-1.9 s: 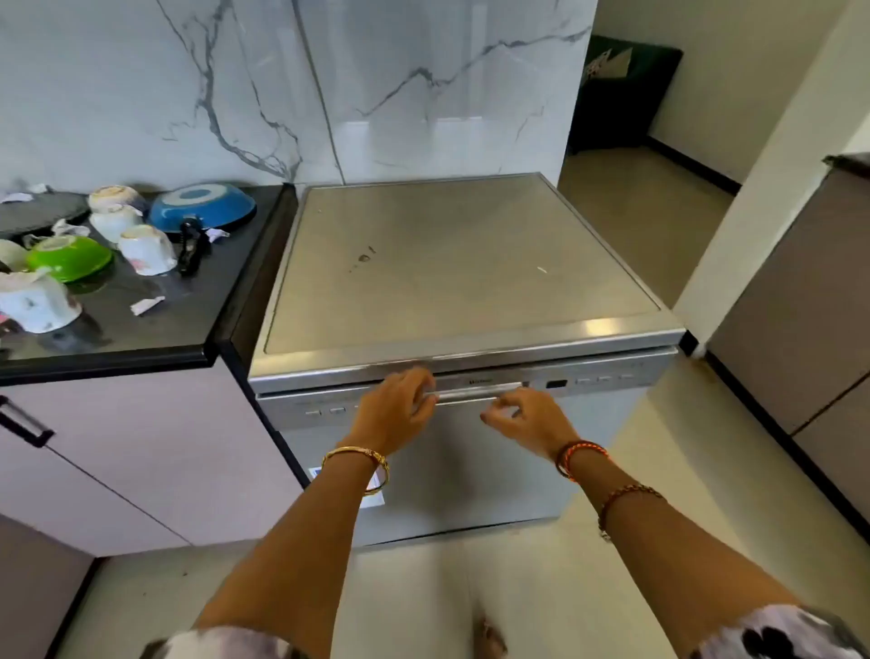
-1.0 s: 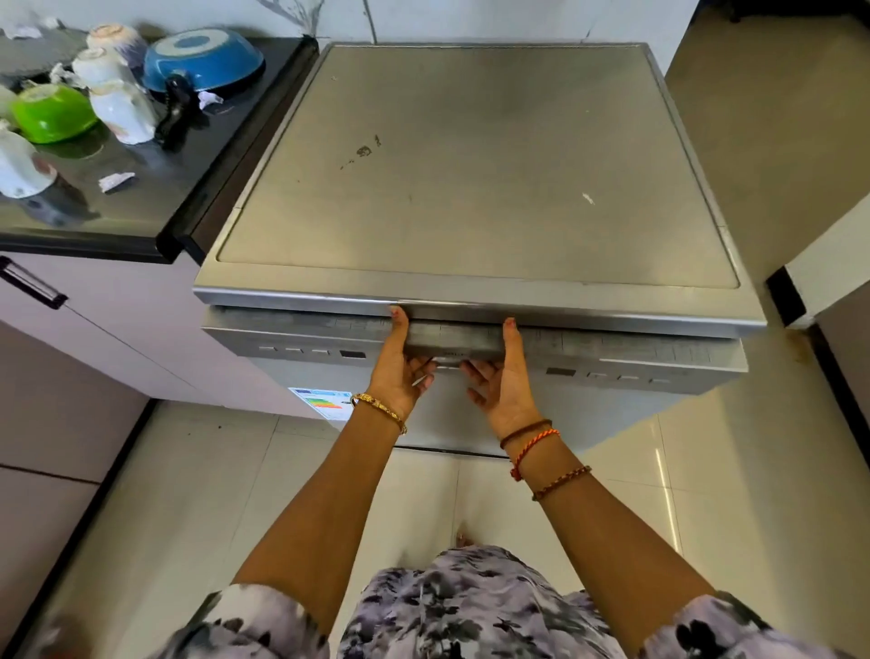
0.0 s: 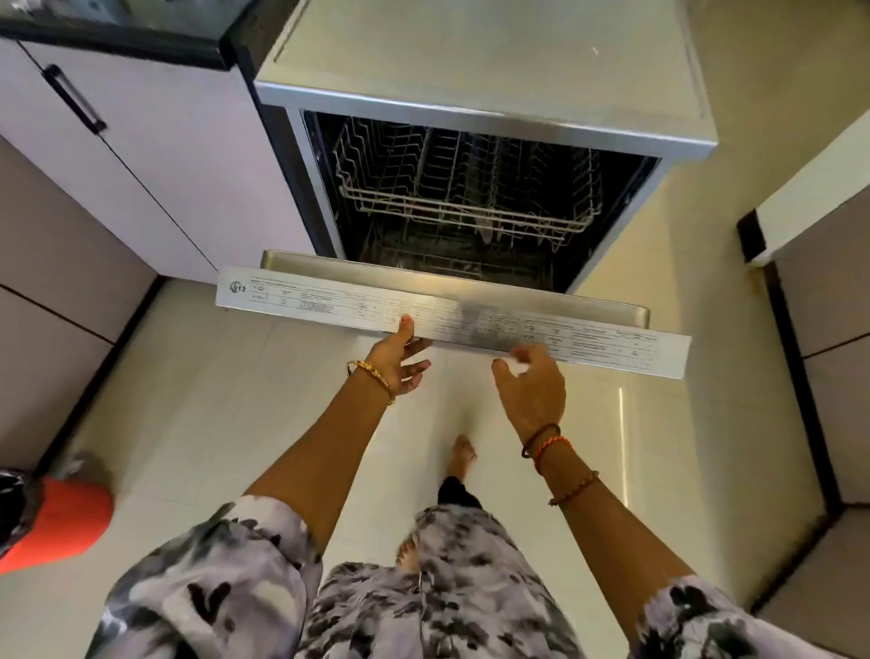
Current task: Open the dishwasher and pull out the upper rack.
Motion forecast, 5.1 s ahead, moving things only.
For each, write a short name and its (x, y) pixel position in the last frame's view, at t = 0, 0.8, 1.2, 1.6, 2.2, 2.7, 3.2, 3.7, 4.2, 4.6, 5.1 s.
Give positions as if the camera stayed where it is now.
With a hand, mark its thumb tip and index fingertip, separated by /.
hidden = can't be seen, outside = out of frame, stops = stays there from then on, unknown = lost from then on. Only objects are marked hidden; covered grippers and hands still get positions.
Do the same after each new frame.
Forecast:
stainless steel dishwasher door: (453, 315) (452, 329) (440, 382) (436, 418) (433, 447) (433, 448) (438, 428) stops
left hand: (410, 314)/(428, 331) (408, 350)/(394, 312) (388, 441)/(378, 406) (380, 528)/(381, 495) (378, 578)/(383, 539) (385, 582)/(386, 540) (375, 532)/(366, 526) (198, 537)/(208, 528) outside outside (221, 216)/(234, 207)
right hand: (495, 361)/(508, 356) (516, 369)/(527, 335) (500, 462)/(504, 433) (483, 540)/(485, 511) (456, 588)/(456, 552) (454, 601)/(454, 552) (416, 560)/(406, 539) (294, 594)/(272, 578) (66, 355)/(39, 371) (65, 245)/(40, 256) (291, 217)/(274, 226)

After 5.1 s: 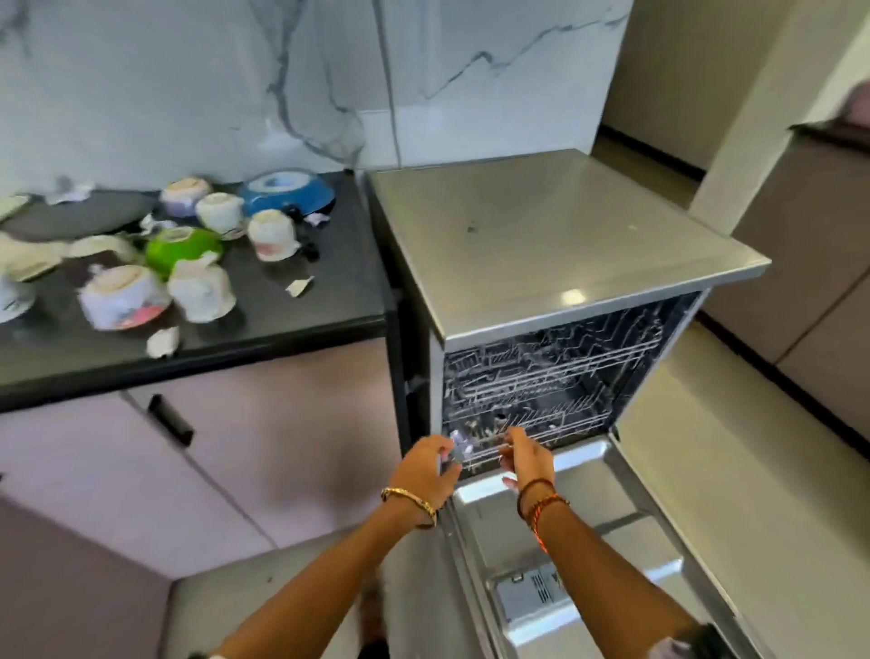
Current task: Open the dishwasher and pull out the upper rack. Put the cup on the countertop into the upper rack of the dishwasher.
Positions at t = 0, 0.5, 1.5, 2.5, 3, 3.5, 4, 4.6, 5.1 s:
upper wire dishwasher rack: (551, 364) (551, 364) (560, 368) (584, 395) (595, 409) (604, 424) (606, 429) stops
left hand: (455, 463)/(449, 446) (490, 403)/(492, 377) (506, 413)/(502, 407) (535, 496)/(540, 497) (546, 532)/(554, 537) (556, 522)/(558, 524) (520, 500)/(491, 494) (532, 502)/(519, 504) (529, 410)/(530, 417)
right hand: (505, 432)/(499, 448) (522, 400)/(531, 376) (550, 405)/(544, 385) (588, 484)/(592, 475) (601, 522)/(611, 511) (620, 554)/(625, 541) (628, 571)/(633, 557) (630, 577)/(626, 554) (594, 449)/(603, 445)

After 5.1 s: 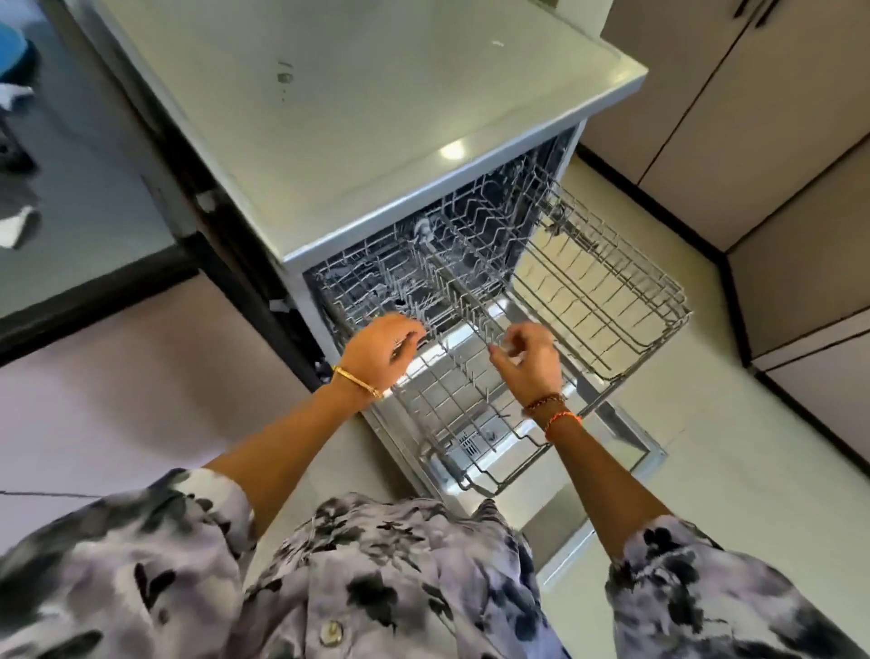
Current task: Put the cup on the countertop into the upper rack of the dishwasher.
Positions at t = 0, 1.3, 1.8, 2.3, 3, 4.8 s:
white faceted cup: hidden outside outside outside outside (414, 275)
white cup with pink print: hidden outside outside outside outside (484, 323)
left hand: (415, 331)/(419, 334) outside outside outside outside (430, 287)/(409, 258)
right hand: (493, 346)/(501, 339) outside outside outside outside (477, 311)/(492, 323)

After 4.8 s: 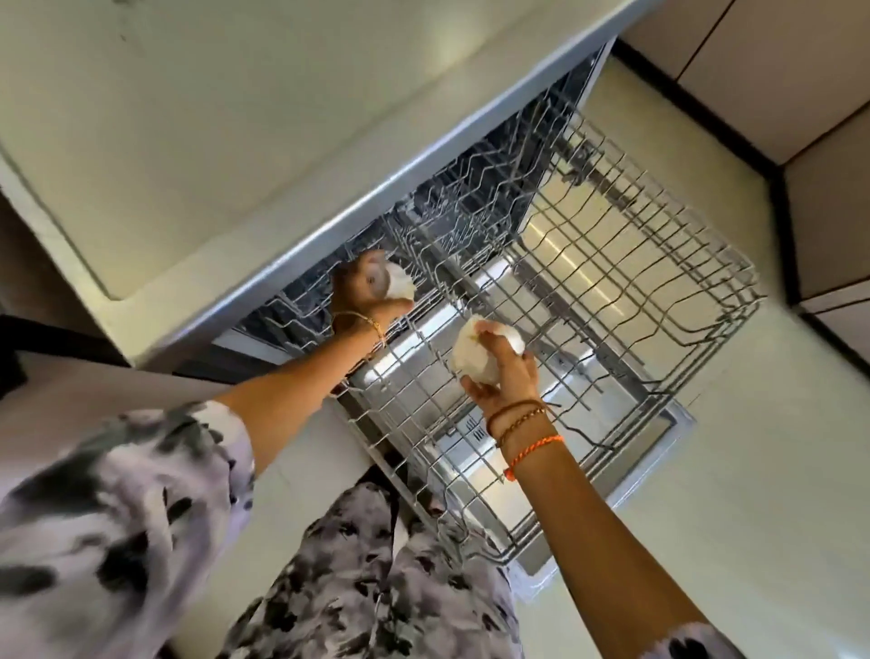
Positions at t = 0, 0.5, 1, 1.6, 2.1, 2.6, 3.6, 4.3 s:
white faceted cup: (390, 281) (390, 267) (391, 255) stops
white cup with pink print: (485, 351) (449, 305) (429, 282) (414, 283) (410, 294) (417, 293) stops
right hand: (475, 333)/(497, 338) (429, 301)/(469, 291) (419, 303)/(428, 250) (412, 303)/(412, 252) (417, 311)/(404, 263) (458, 333)/(453, 290) outside outside

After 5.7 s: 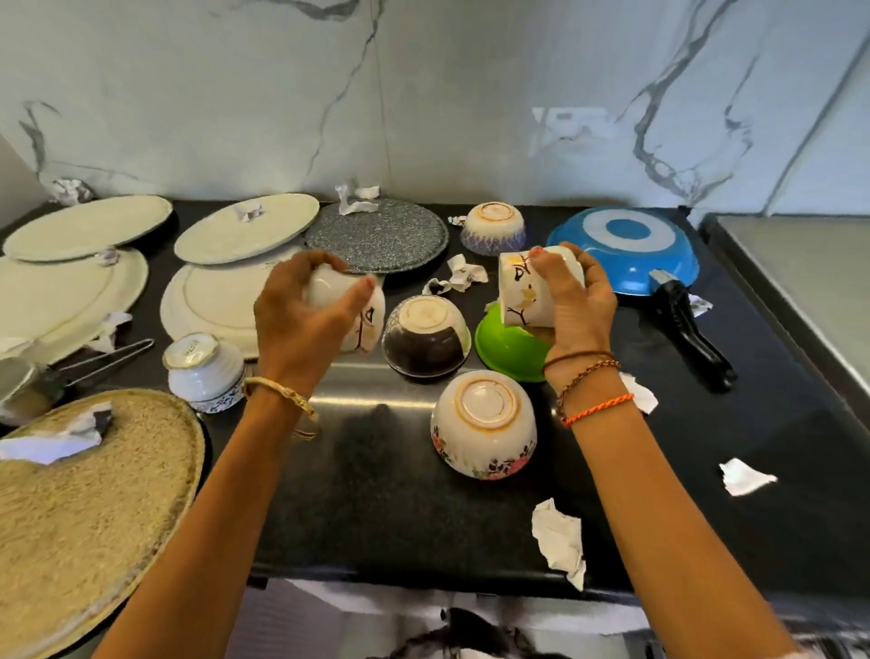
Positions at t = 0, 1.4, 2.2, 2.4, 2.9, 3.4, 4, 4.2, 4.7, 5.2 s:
white cup with yellow branch pattern: (343, 310) outside outside outside outside outside outside outside outside outside
white cup with yellow branch pattern: (538, 287) hidden outside outside outside outside outside outside outside outside
left hand: (370, 272)/(351, 260) outside outside outside outside outside outside outside outside outside

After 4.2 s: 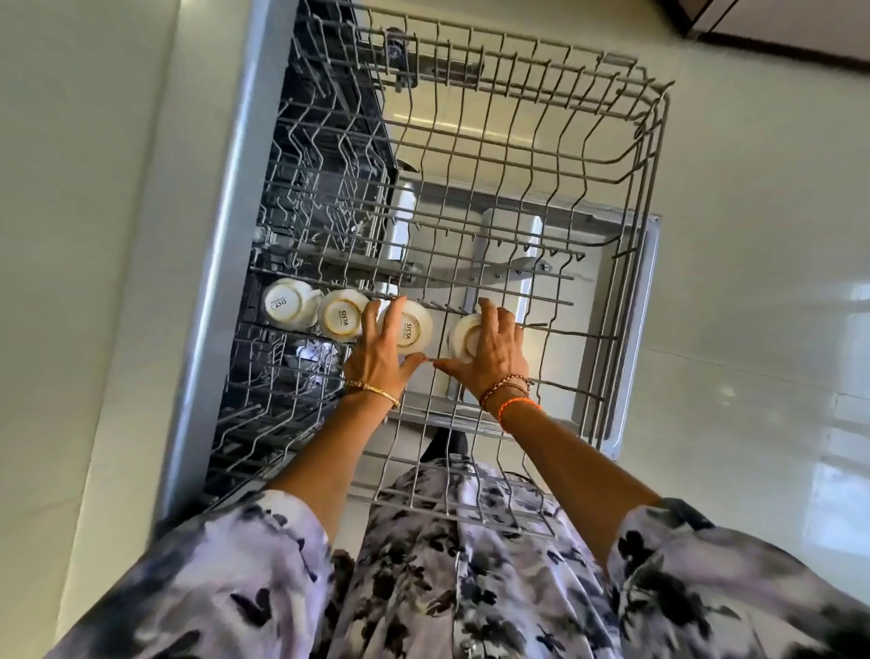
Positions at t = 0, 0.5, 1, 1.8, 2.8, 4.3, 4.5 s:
white cup with yellow branch pattern: (406, 327) (397, 323) (397, 321) (398, 320) (457, 523) hidden hidden
white cup with yellow branch pattern: (472, 338) (450, 336) (454, 339) (462, 338) (524, 528) hidden hidden
left hand: (425, 353)/(402, 296) (405, 367)/(391, 315) (424, 381)/(414, 340) (413, 384)/(410, 325) (370, 533)/(346, 450) outside outside
right hand: (435, 361)/(480, 297) (471, 367)/(458, 318) (494, 378)/(464, 325) (499, 396)/(483, 335) (405, 432)/(407, 392) outside outside

